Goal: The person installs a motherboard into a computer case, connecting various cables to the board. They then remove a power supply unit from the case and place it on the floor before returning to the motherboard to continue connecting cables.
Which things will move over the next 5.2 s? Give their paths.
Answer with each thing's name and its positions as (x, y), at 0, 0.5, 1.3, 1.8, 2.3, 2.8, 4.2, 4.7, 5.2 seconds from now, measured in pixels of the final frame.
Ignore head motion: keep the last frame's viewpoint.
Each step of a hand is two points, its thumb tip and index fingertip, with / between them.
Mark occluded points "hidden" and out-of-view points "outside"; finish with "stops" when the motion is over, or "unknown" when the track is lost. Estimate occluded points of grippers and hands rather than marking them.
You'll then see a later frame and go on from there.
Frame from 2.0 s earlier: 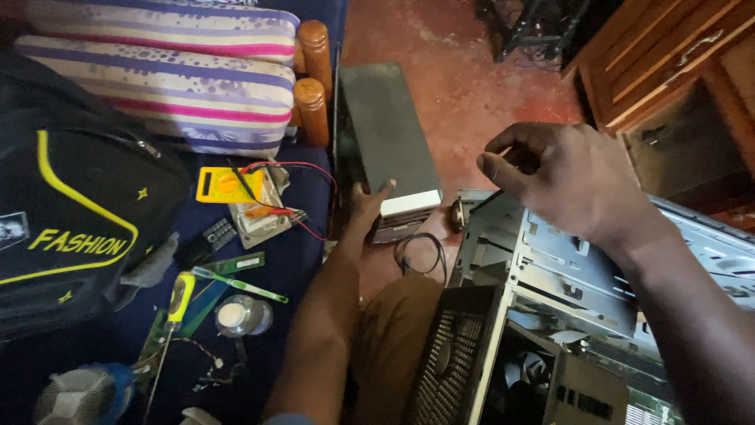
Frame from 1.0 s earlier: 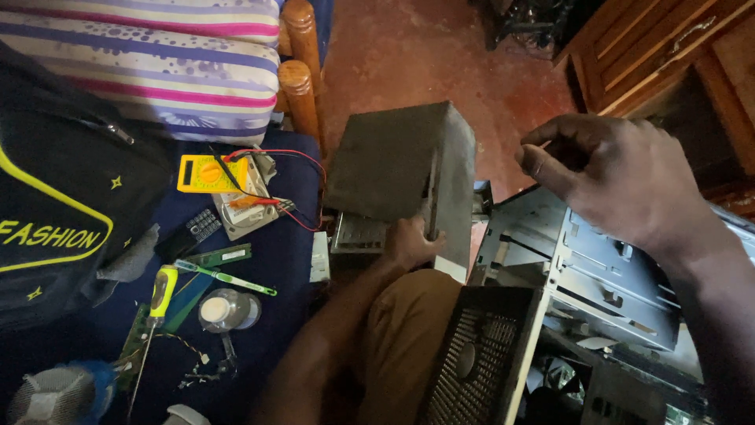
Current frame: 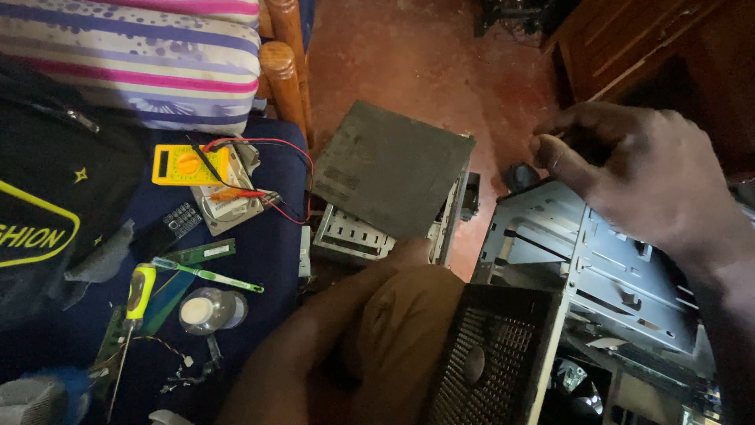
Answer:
grey computer tower case: (387, 227) (380, 220) (380, 236) (402, 198) stops
grey metal side panel: (393, 169) (391, 159) (399, 178) (401, 177) (397, 170) (393, 84) (317, 129) (337, 113) (343, 94)
left hand: (436, 267)/(429, 253) (424, 262)/(402, 257) (405, 279)/(397, 282) (403, 239)/(406, 260) (407, 215)/(387, 239) (349, 143)/(352, 138) (352, 155)/(349, 149) (350, 170)/(341, 150) (326, 124)/(326, 124)
right hand: (540, 142)/(539, 142) (545, 139)/(542, 138) (543, 149)/(545, 146) (543, 144)/(546, 151) (463, 234)/(453, 165) (456, 185)/(440, 126) (451, 176)/(444, 148) (459, 173)/(449, 125) (465, 172)/(455, 121)

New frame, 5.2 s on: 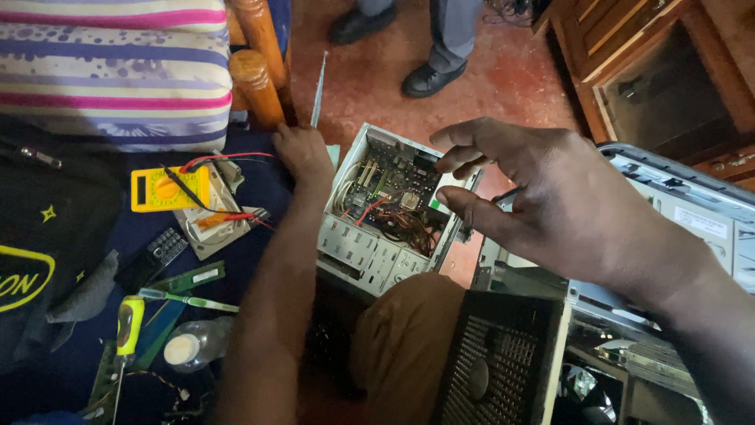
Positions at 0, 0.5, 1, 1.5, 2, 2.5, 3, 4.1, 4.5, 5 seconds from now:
grey metal side panel: (317, 106) (314, 95) (315, 136) stops
green RAM stick: hidden hidden hidden hidden hidden hidden hidden hidden (522, 252) outside
left hand: (308, 134)/(309, 133) (300, 116)/(295, 113) (378, 224)/(375, 211) (390, 226)/(372, 216) (395, 229)/(372, 212) (397, 236)/(370, 206) (378, 210)/(373, 215) (396, 199)/(383, 195) (465, 254)/(456, 265) outside
right hand: (446, 202)/(431, 143) (453, 197)/(441, 148) (451, 191)/(448, 162) (444, 191)/(443, 162) (449, 194)/(446, 162) (450, 193)/(449, 162) (451, 190)/(451, 160) (445, 260)/(441, 230) outside outside

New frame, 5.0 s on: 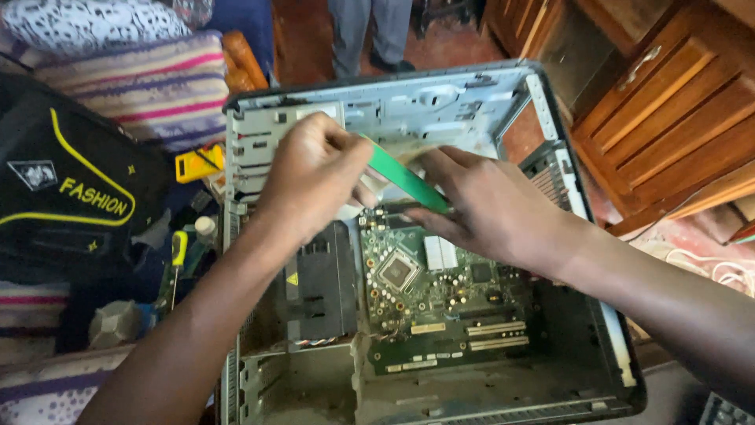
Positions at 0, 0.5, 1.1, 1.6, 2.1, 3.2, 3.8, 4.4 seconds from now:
green RAM stick: (403, 177) (426, 195) (427, 212) (425, 212) (425, 214) stops
left hand: (368, 149)/(360, 152) (421, 199)/(412, 181) (402, 206)/(397, 214) (398, 212)/(390, 213) (398, 219)/(392, 216) (391, 220)/(392, 216) (423, 208)/(433, 217) (419, 220)/(418, 218)
right hand: (411, 214)/(419, 178) (453, 191)/(466, 214) (454, 204)/(455, 206) (452, 203)/(451, 203) (454, 209)/(453, 210) (455, 211)/(455, 210) (442, 217)/(414, 211) (437, 219)/(435, 217)

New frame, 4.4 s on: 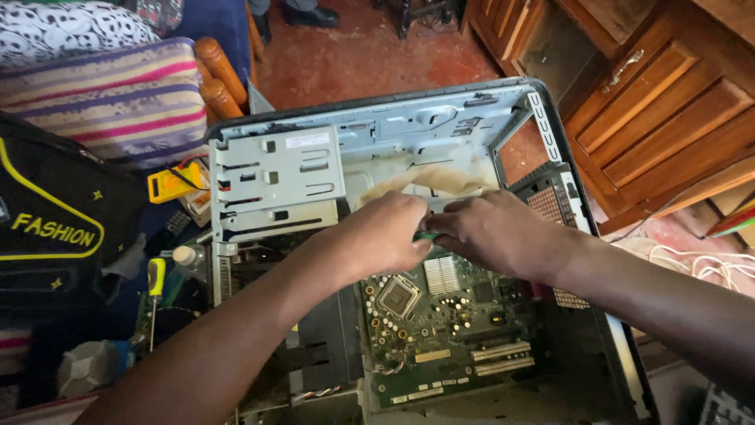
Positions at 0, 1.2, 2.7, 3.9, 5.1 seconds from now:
left hand: (422, 243)/(420, 240) (395, 241)/(387, 251) (395, 239)/(398, 240) (407, 239)/(397, 244) (410, 240)/(405, 236)
right hand: (439, 240)/(437, 237) (452, 236)/(442, 232) (450, 237)/(445, 237) (459, 240)/(440, 240) (463, 235)/(466, 243)

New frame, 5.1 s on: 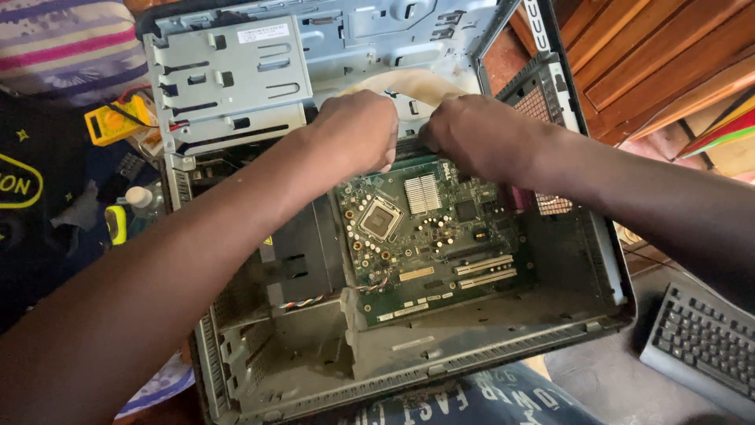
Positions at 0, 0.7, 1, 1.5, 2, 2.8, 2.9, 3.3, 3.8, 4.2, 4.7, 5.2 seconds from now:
green RAM stick: (410, 162) (429, 164) (431, 160) (431, 160) (431, 160) (431, 160) (431, 160) (431, 160) (431, 160) (431, 160) hidden hidden
left hand: (390, 162)/(385, 159) (394, 180)/(399, 148) (400, 189)/(396, 156) (402, 189)/(401, 152) (397, 188)/(399, 143) (420, 177)/(404, 142) (421, 175)/(406, 139) (436, 156)/(418, 132) (402, 174)/(402, 143) (405, 172)/(392, 157) (430, 170)/(409, 130) (192, 283)/(173, 280)
right hand: (445, 148)/(449, 158) (486, 99)/(473, 105) (519, 61)/(502, 68) (553, 18)/(529, 43) outside/(541, 22) (571, 11)/(553, 13) (537, 43)/(547, 22) (532, 34)/(518, 49) (519, 32)/(520, 54) (516, 41)/(516, 67) (496, 95)/(488, 93) (249, 222)/(230, 194)

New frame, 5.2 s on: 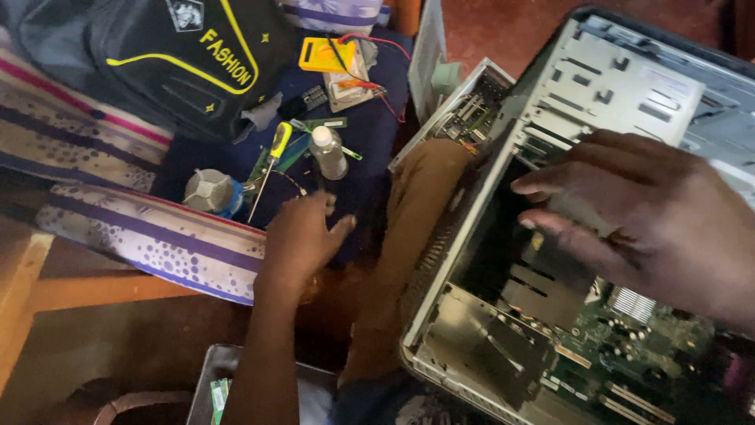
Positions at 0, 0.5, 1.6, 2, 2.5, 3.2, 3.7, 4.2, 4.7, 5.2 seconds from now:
yellow-handled screwdriver: (272, 159) (272, 159) (272, 159) (272, 159) (272, 159) (262, 133) (347, 65) outside outside outside
left hand: (351, 219)/(335, 206) (276, 189)/(274, 176) (299, 195)/(289, 191) (295, 189)/(290, 195) (271, 149)/(270, 153) (264, 146)/(254, 145) (342, 124)/(324, 91) outside (724, 265)/outside (714, 265)/outside
right hand: (531, 230)/(522, 194) (502, 217)/(497, 184) (505, 223)/(495, 190) (506, 228)/(491, 193) (517, 231)/(503, 193) (598, 264)/(589, 213) (740, 266)/(725, 192) outside outside outside

